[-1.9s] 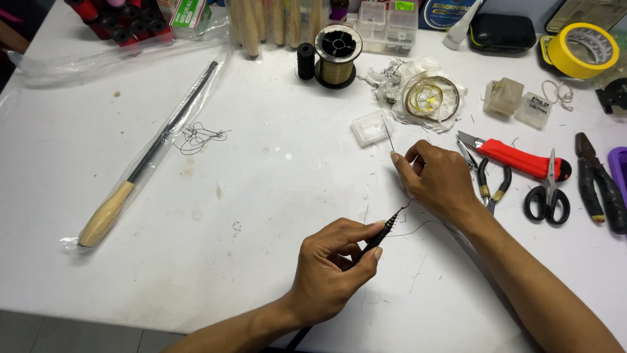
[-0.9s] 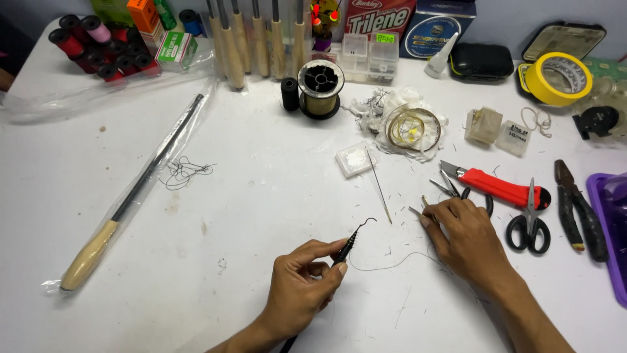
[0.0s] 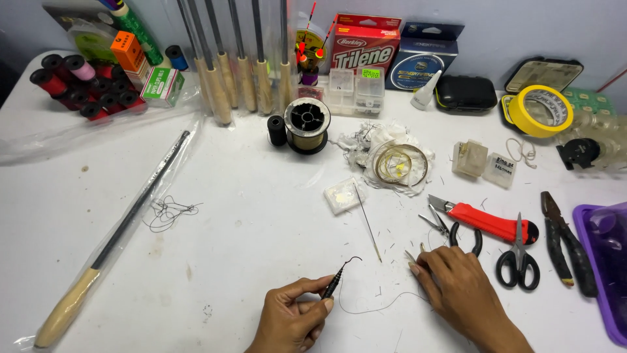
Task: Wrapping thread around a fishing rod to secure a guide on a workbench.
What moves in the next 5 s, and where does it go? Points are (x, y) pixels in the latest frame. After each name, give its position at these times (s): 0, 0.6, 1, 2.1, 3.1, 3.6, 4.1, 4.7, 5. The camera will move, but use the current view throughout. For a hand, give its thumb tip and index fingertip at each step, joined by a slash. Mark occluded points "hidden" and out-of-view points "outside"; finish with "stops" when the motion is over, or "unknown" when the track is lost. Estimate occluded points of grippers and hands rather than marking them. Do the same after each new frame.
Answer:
black fishing rod with wooden handle: (318, 304) (314, 301) (306, 302) outside (236, 317) (219, 298) (212, 303) (205, 300) (203, 299)
metal nail clipper: (415, 256) (415, 256) (416, 257) (423, 269) (426, 286) (429, 315) (425, 312) (423, 309) (421, 308)
left hand: (333, 303)/(336, 282) (326, 299)/(332, 277) (321, 296)/(325, 273) (348, 327)/(359, 301) (353, 292)/(359, 279) (366, 310)/(384, 297) (356, 307)/(392, 301) (360, 309)/(384, 301) (360, 306)/(384, 299)
right hand: (414, 270)/(422, 264) (412, 268)/(421, 265) (409, 266)/(419, 265) (419, 279)/(425, 279) (432, 301)/(443, 260) (438, 335)/(462, 299) (432, 332)/(458, 298) (427, 329)/(455, 296) (424, 330)/(452, 297)

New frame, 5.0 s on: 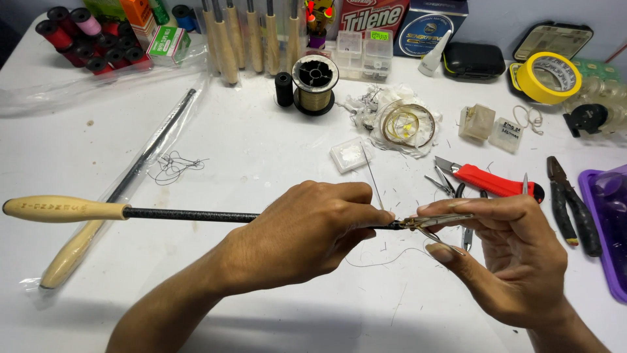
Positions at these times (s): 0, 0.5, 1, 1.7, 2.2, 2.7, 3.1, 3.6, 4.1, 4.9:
black fishing rod with wooden handle: (212, 217) (212, 215) (214, 215) (214, 216) (221, 218) (209, 264) (242, 332) (320, 337) (323, 321) (316, 327)
metal nail clipper: (433, 224) (433, 223) (432, 227) (431, 228) (447, 206) (448, 257) (456, 259) (467, 261) stops
left hand: (370, 230)/(395, 222) (369, 229)/(395, 225) (370, 232)/(396, 226) (370, 232)/(396, 226) (372, 232)/(396, 222) (339, 227)/(351, 210) (334, 259)/(342, 239) (373, 278)/(377, 257) (365, 282)/(364, 251) (352, 283)/(365, 254)
right hand: (434, 252)/(465, 214) (436, 252)/(463, 214) (437, 259)/(466, 219) (439, 258)/(467, 222) (454, 235)/(494, 203) (443, 257)/(452, 266) (448, 256)/(451, 252) (415, 282)/(384, 264) (447, 290)/(442, 285) (443, 284)/(440, 280)

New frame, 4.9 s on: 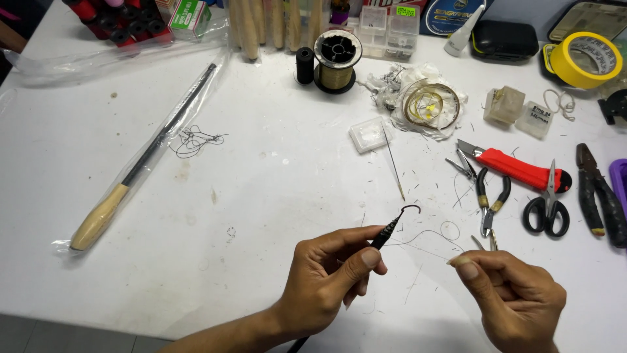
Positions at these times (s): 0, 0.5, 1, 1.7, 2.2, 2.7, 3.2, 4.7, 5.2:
black fishing rod with wooden handle: (335, 296) (335, 296) (334, 297) (333, 297) (331, 298) (331, 298) (333, 299) (336, 318) (331, 332)
thin gold wrapping thread: (419, 249) (419, 250) (420, 249) (419, 250) (417, 248) (416, 249) (415, 251) (422, 261) (419, 262)
left hand: (373, 255)/(385, 229) (378, 255)/(378, 252) (371, 249)/(392, 248) (366, 248)/(389, 250) (364, 246)/(383, 251) (371, 253)/(374, 258) (379, 262)/(366, 254) (387, 263)/(403, 257) (412, 280)/(413, 260)
right hand: (463, 263)/(459, 260) (463, 262)/(458, 257) (462, 261)/(457, 258) (460, 261)/(455, 259) (460, 260)/(455, 258) (459, 260)/(454, 260) (456, 262)/(450, 262) (448, 268)/(442, 270) (447, 271)/(442, 274)

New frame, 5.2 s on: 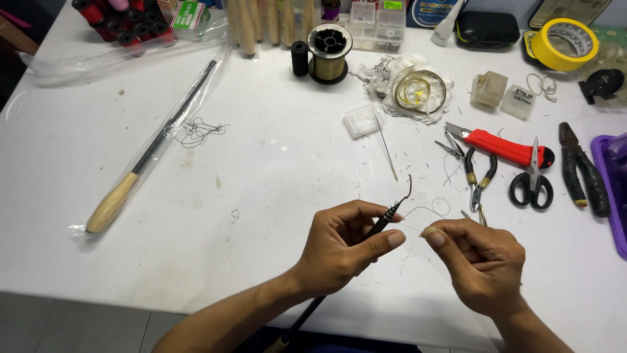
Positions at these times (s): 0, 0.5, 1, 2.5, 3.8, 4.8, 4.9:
black fishing rod with wooden handle: (328, 287) (324, 290) (311, 283) (305, 275) stops
long thin metal needle: (385, 146) (385, 146) (385, 146) (400, 132) (418, 242) (408, 238) (407, 236)
left hand: (400, 237)/(401, 221) (398, 228)/(397, 231) (372, 211)/(370, 219) (359, 204)/(357, 211) (362, 212)/(363, 217) stops
right hand: (434, 234)/(429, 238) (435, 235)/(429, 236) (424, 155)/(423, 156) (407, 135)/(412, 146) (435, 244)/(443, 242) (427, 242)/(434, 242) (423, 241)/(430, 239)

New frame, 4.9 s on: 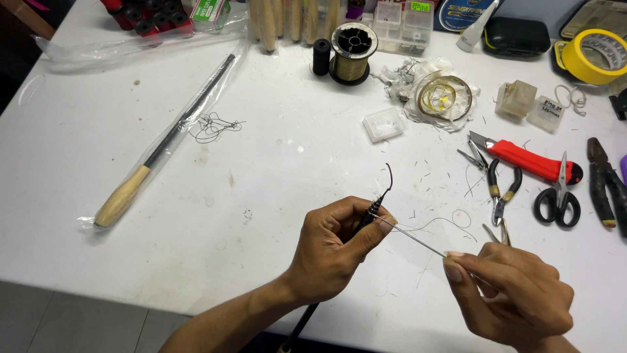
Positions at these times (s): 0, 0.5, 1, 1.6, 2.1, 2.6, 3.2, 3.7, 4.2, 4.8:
black fishing rod with wooden handle: (323, 284) (323, 285) (322, 283) (323, 281) (323, 282) (324, 285) (327, 284) (332, 279) (341, 277) (341, 278)
long thin metal needle: (434, 250) (443, 254) (448, 141) (427, 138) (431, 137) (481, 182) (493, 180) (491, 211) (457, 256) (453, 254)
left hand: (388, 223)/(389, 228) (389, 223)/(390, 227) (385, 220)/(384, 225) (386, 218)/(385, 223) (387, 219)/(384, 224) (389, 220)/(387, 225) (373, 213)/(381, 200) (347, 198)/(381, 191) (342, 198)/(383, 194) (344, 201)/(385, 196)
right hand: (451, 257)/(459, 255) (462, 260)/(470, 258) (455, 144)/(458, 151) (432, 141)/(434, 145) (437, 139)/(440, 145) (493, 189)/(496, 188) (504, 188)/(512, 185) (508, 220)/(515, 218) (473, 264)/(486, 262) (467, 261)/(477, 258)

